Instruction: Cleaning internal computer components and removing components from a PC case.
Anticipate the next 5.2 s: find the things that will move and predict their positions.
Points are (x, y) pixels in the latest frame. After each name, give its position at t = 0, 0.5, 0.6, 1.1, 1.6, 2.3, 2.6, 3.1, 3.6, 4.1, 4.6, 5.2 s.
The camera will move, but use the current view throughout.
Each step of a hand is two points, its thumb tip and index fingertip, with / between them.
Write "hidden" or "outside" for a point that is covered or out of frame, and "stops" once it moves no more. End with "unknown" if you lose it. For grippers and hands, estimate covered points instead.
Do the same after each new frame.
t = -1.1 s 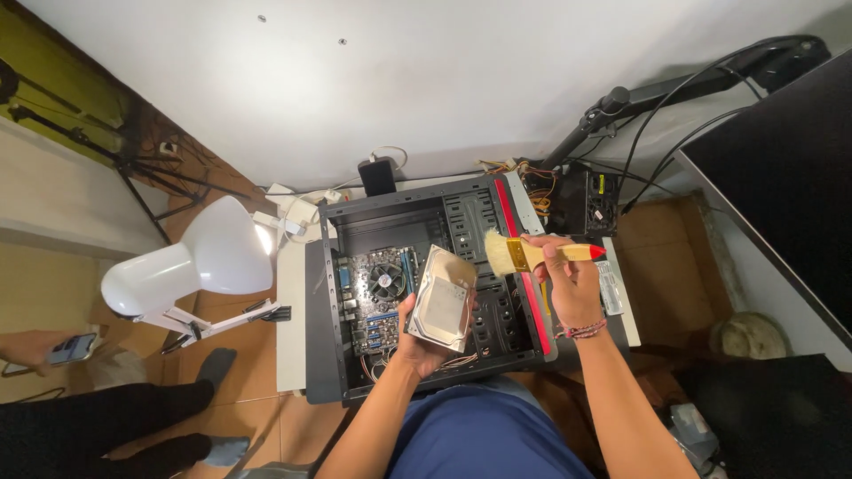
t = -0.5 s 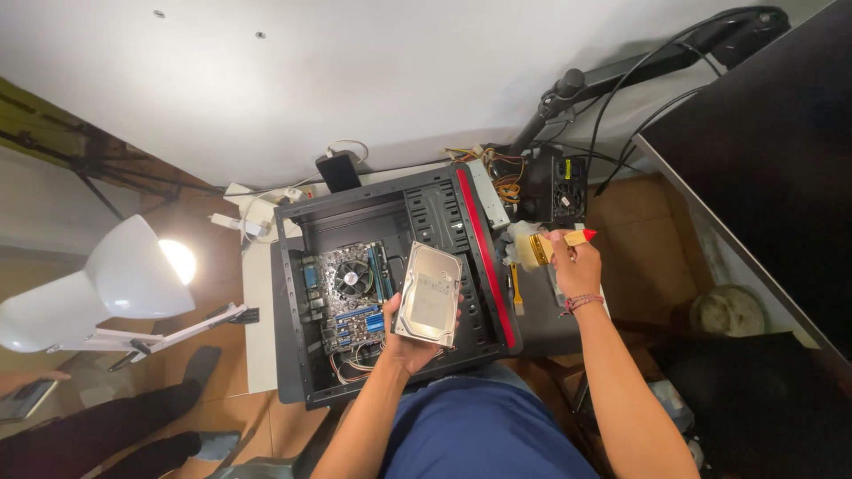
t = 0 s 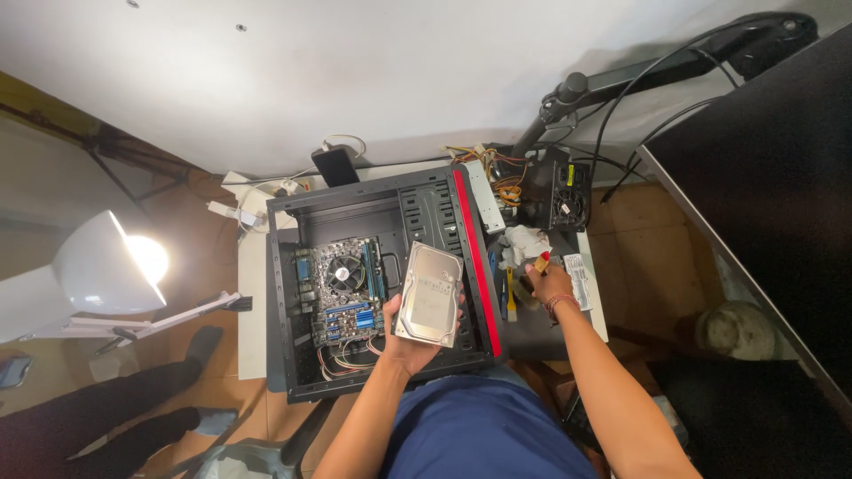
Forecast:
silver hard disk drive: (430, 294) (425, 289) (421, 291) (416, 306) (396, 313) (384, 309) (377, 308) (375, 301) (387, 301) (407, 305) (411, 302) (404, 309)
wooden paintbrush with red tip: (539, 265) (483, 240) (472, 246) (443, 268) (435, 268) (441, 266) (448, 270) (457, 269) (459, 273) (474, 267) (446, 284) (470, 251)
left hand: (397, 292)/(451, 281) (393, 289)/(438, 278) (387, 285)/(436, 276) (387, 288)/(426, 291) (370, 294)/(416, 296) (353, 294)/(407, 300) (346, 293)/(401, 297) (337, 290)/(400, 289) (348, 293)/(406, 288) (372, 302)/(423, 292) (378, 304)/(427, 292) (369, 302)/(423, 288)
right hand: (527, 265)/(533, 271) (490, 247)/(477, 237) (482, 245)/(471, 238) (448, 246)/(446, 254) (446, 250)/(441, 254) (447, 259)/(445, 255) (460, 264)/(455, 259) (462, 265)/(459, 260) (468, 270)/(462, 266) (482, 267)/(475, 262) (456, 296)/(444, 283) (480, 244)/(471, 245)

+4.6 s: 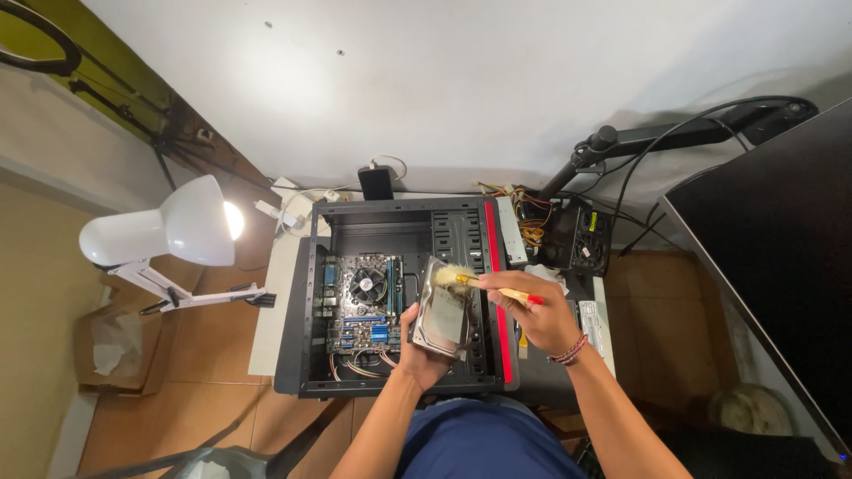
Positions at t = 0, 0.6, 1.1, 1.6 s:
silver hard disk drive: (442, 309) (435, 313) (429, 318) (416, 316)
wooden paintbrush with red tip: (485, 285) (505, 264) (507, 270) (482, 260)
left hand: (412, 305)/(457, 303) (406, 301)/(454, 297) (401, 306)/(451, 310) (383, 305)/(439, 309)
right hand: (492, 297)/(482, 284) (516, 258)/(506, 259) (518, 249)/(516, 244) (505, 238)/(496, 244)

